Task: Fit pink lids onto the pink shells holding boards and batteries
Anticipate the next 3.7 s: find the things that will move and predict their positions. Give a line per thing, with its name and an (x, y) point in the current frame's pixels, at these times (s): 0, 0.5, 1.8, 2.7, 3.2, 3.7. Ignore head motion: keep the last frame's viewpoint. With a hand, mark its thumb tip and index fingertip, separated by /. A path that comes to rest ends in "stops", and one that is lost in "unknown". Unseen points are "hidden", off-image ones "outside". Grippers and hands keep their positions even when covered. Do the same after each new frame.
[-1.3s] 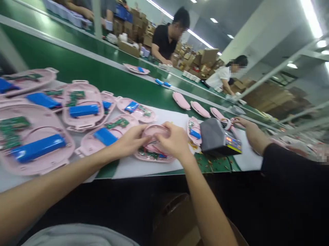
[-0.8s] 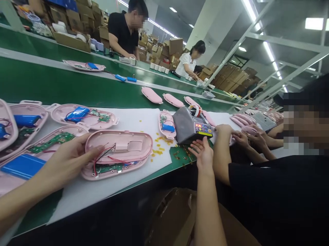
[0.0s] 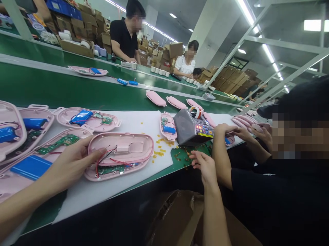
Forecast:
pink lid with wires: (121, 148) (121, 148) (121, 148) (107, 151) (119, 148) (106, 171)
pink shell with board and battery: (116, 170) (116, 170) (116, 170) (116, 170) (116, 170) (111, 180)
left hand: (108, 148)/(111, 144) (108, 148)/(112, 143) (110, 147)/(109, 145) (99, 151)/(107, 148) (96, 152)/(104, 145) (60, 177)/(92, 144)
right hand: (196, 148)/(192, 152) (200, 150)/(198, 149) (210, 141)/(199, 148) (103, 145)/(106, 149) (106, 144)/(119, 138) (116, 177)/(113, 160)

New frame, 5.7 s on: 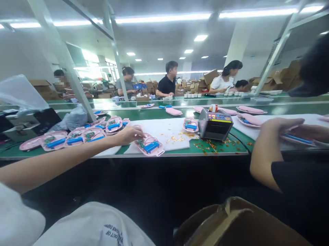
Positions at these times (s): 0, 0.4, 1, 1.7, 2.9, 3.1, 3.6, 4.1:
pink lid with wires: hidden hidden (176, 139) (177, 141) (159, 145) (166, 145) (169, 145) (170, 145)
left hand: (147, 140)/(146, 141) (142, 137)/(143, 138) (132, 127)/(135, 128) (142, 130)/(139, 127) (143, 128)/(142, 131) stops

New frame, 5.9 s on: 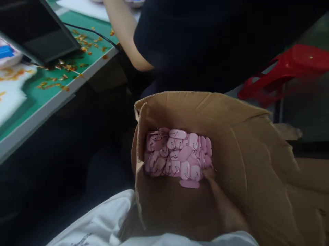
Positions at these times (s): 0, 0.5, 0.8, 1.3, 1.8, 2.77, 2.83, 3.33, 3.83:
pink lid with wires: hidden hidden (205, 143) hidden outside outside outside outside outside

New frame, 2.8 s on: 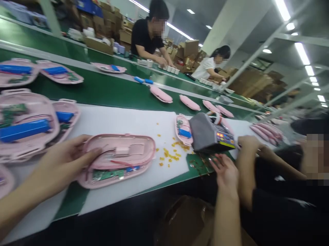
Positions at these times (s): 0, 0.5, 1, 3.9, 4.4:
pink lid with wires: (107, 156) (107, 156) (107, 150) (162, 98) (162, 98)
pink lid with wires: hidden hidden hidden (213, 224) (134, 152)
pink shell with board and battery: (59, 72) (59, 72) (59, 72) (119, 171) (114, 178)
right hand: (225, 155)/(225, 159) (102, 145)/(108, 151) (106, 141)/(115, 139) (217, 207)/(215, 205) (139, 141)/(127, 137)

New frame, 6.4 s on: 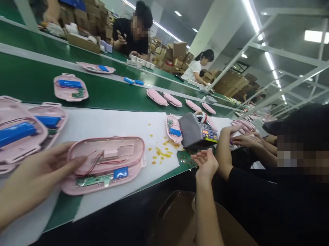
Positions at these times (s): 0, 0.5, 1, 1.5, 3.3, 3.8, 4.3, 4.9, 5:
pink lid with wires: (108, 157) (109, 154) (95, 156) (99, 161) (151, 100) stops
pink lid with wires: hidden hidden hidden hidden hidden hidden (203, 200) (140, 150) (139, 137)
pink shell with board and battery: (70, 87) (70, 87) (70, 87) (70, 87) hidden (114, 156) (101, 175) (102, 185) (102, 185)
right hand: (210, 146)/(202, 151) (202, 150)/(202, 153) (83, 154)/(86, 156) (94, 145)/(98, 145) unknown

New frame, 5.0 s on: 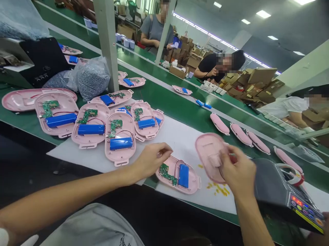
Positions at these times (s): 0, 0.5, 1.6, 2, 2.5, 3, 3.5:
pink lid with wires: (213, 157) (201, 151) (191, 154) (179, 158) (182, 157) (185, 156) (174, 155)
left hand: (169, 153)/(172, 155) (178, 149)/(179, 151) (174, 150)/(169, 139) (178, 157)/(170, 145) unknown
right hand: (221, 150)/(220, 148) (202, 157)/(210, 153) (190, 162)/(196, 159) (176, 152)/(179, 152) (313, 225)/(287, 220) (297, 218)/(295, 226) (174, 149)/(172, 153)

